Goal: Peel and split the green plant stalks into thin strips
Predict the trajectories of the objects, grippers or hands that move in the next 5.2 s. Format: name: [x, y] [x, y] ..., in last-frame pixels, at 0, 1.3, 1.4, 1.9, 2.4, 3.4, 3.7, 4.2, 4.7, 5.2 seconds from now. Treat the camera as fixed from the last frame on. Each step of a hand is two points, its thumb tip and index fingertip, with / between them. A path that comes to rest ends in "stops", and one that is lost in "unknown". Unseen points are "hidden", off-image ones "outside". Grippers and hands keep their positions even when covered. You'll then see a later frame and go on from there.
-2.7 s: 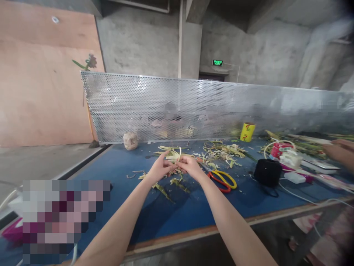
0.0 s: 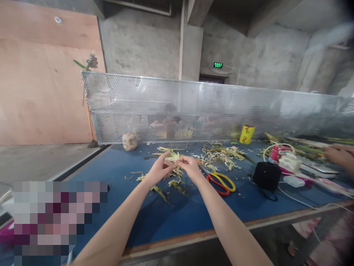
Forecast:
left hand: [177, 166]/[171, 151] [175, 164]/[170, 151] [175, 165]/[170, 153] [173, 161]/[169, 149] [174, 162]/[170, 148] [174, 166]/[167, 151] [176, 171]/[171, 154] [177, 179]/[169, 157] [178, 171]/[172, 156] [175, 165]/[164, 147]
right hand: [176, 162]/[177, 164] [177, 164]/[179, 172] [177, 164]/[179, 172] [177, 164]/[177, 168] [175, 163]/[173, 166] [174, 163]/[175, 163] [173, 166]/[174, 165] [171, 169]/[173, 170] [175, 163]/[175, 167] [175, 163]/[175, 159]

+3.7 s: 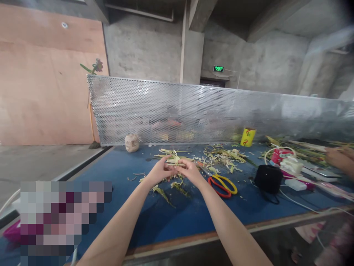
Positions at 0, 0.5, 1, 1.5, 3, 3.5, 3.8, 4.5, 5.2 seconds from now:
left hand: [178, 172]/[173, 156] [179, 180]/[171, 159] [180, 173]/[174, 158] [177, 166]/[166, 148] [173, 164]/[166, 154] [174, 166]/[167, 154] [173, 165]/[165, 154] [175, 165]/[167, 151] [173, 164]/[165, 153]

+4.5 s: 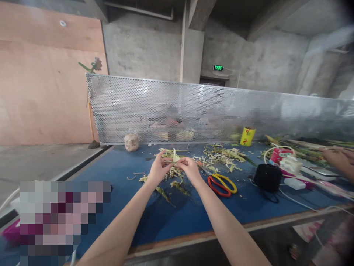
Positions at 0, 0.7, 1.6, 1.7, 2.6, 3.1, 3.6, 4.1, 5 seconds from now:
left hand: [175, 164]/[167, 151] [173, 163]/[165, 153] [174, 164]/[170, 156] [175, 165]/[171, 156] [176, 165]/[172, 155] [175, 163]/[172, 156] [178, 167]/[173, 157] stops
right hand: [177, 162]/[179, 163] [175, 165]/[176, 166] [177, 168]/[175, 169] [177, 167]/[176, 169] [176, 164]/[175, 166] [177, 164]/[174, 163] [177, 166]/[170, 161] [178, 165]/[171, 159] [178, 164]/[176, 163]

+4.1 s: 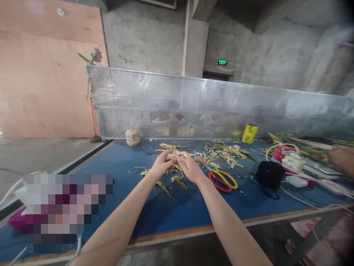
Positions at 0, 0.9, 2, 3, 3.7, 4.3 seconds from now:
right hand: [178, 160]/[172, 154] [179, 159]/[177, 158] [178, 162]/[178, 161] [177, 162]/[177, 162] [177, 162]/[177, 153] [177, 162]/[179, 153]

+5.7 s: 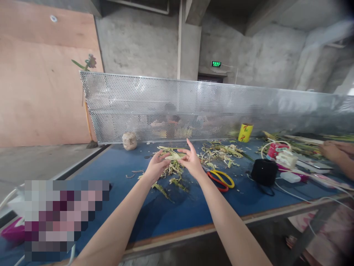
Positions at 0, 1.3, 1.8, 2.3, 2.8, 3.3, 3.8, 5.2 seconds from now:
left hand: [171, 161]/[165, 150] [175, 161]/[166, 150] [174, 159]/[167, 149] [174, 160]/[169, 150] [172, 159]/[169, 151] [175, 162]/[171, 152] [176, 163]/[171, 151] [180, 165]/[175, 153]
right hand: [178, 160]/[187, 140] [174, 165]/[180, 143] [176, 161]/[180, 147] [174, 164]/[175, 168] [174, 163]/[175, 167] [174, 164]/[174, 169] [178, 162]/[178, 168] [177, 162]/[177, 165]

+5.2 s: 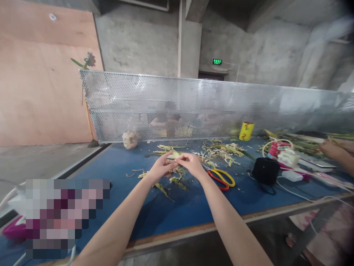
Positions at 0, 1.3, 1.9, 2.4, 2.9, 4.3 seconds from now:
left hand: [180, 164]/[175, 151] [175, 159]/[168, 147] [173, 156]/[165, 144] [178, 164]/[166, 149] [177, 167]/[171, 149] [174, 160]/[167, 148]
right hand: [176, 161]/[177, 163] [175, 160]/[175, 165] [176, 162]/[178, 166] [176, 159]/[174, 161] [176, 162]/[176, 163] [172, 166]/[173, 172]

